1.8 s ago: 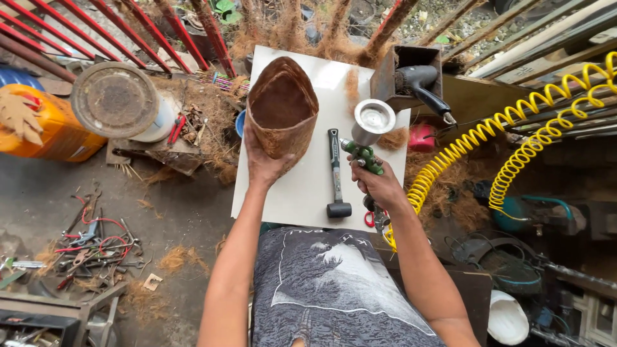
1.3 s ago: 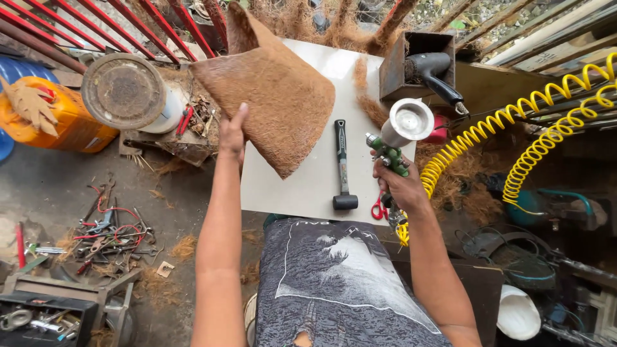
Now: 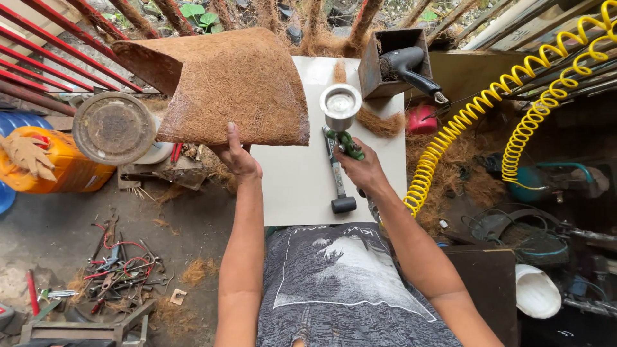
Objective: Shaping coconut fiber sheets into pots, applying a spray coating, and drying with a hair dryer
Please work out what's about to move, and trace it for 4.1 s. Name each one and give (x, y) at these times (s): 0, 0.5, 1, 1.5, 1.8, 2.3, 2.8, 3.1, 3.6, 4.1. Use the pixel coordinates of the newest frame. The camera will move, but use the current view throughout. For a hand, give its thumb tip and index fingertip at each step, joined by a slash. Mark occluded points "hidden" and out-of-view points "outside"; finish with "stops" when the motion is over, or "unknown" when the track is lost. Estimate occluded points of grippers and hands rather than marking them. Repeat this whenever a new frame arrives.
coconut fiber pot: (229, 89) (237, 98) (260, 134) (262, 138) (261, 132) (291, 110) (297, 117) (307, 125) (279, 127) (277, 126)
green spray gun with metal cup: (341, 127) (348, 91) (357, 126) (358, 143) (368, 144) (384, 130) (403, 94) (415, 81) (394, 124) (376, 144)
left hand: (234, 129)/(213, 133) (229, 145)/(207, 136) (251, 168)/(217, 141) (302, 151)/(281, 131) (275, 135)/(267, 136) (264, 130)/(260, 128) (269, 142)/(265, 131) (287, 143)/(282, 124) (272, 151)/(270, 135) (289, 122)/(286, 117)
right hand: (333, 148)/(338, 156) (335, 114)/(341, 124) (346, 146)/(349, 156) (346, 159)/(349, 166) (356, 161)/(359, 167) (377, 149)/(380, 157) (389, 117)/(393, 128) (400, 100)/(400, 117) (382, 141)/(383, 156) (370, 160)/(372, 169)

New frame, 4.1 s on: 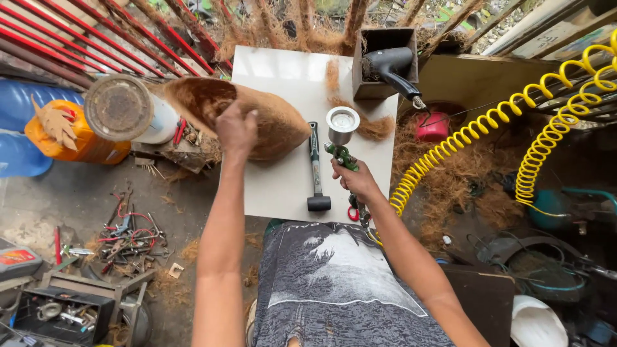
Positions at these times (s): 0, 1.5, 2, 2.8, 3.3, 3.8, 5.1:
coconut fiber pot: (243, 118) (239, 190) (228, 167) (225, 139) (224, 139) (234, 138) (231, 122)
green spray gun with metal cup: (340, 145) (305, 163) (332, 164) (333, 140) (324, 119) (328, 100) (325, 115)
left hand: (255, 114)/(253, 109) (235, 203)/(234, 211) (216, 186)/(213, 184) (204, 164)/(196, 164) (215, 170)/(203, 182) (217, 171)/(215, 176) (214, 153)/(212, 148)
right hand: (331, 160)/(334, 170) (305, 181)/(310, 179) (323, 180)/(327, 182) (327, 164)/(330, 166) (319, 142)/(327, 147) (317, 122)/(323, 130) (317, 136)/(322, 148)

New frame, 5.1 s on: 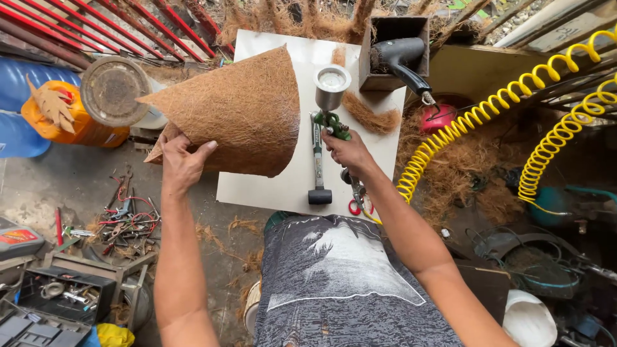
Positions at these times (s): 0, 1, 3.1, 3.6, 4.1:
coconut fiber pot: (231, 114) (236, 124) (249, 107) (241, 117) (241, 121)
green spray gun with metal cup: (329, 109) (342, 65) hidden hidden hidden
left hand: (213, 146)/(211, 140) (221, 162)/(213, 160) (244, 150)/(250, 141) (245, 154)/(252, 146) (256, 155)/(255, 145)
right hand: (320, 131)/(325, 143) (331, 95)/(336, 105) unknown

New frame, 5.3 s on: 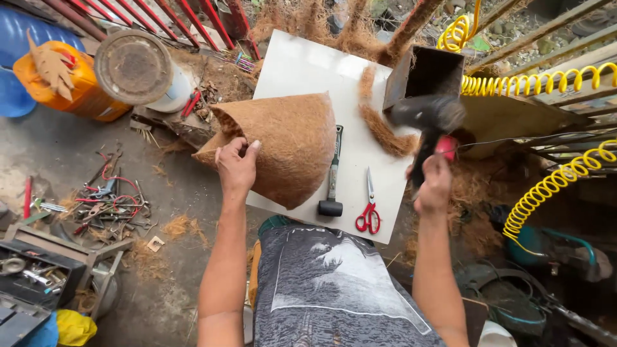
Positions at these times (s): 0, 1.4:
black hair dryer: (430, 120) (373, 133)
left hand: (257, 145)/(251, 147) (248, 163)/(238, 160)
right hand: (431, 153)/(422, 149) (386, 167)/(375, 160)

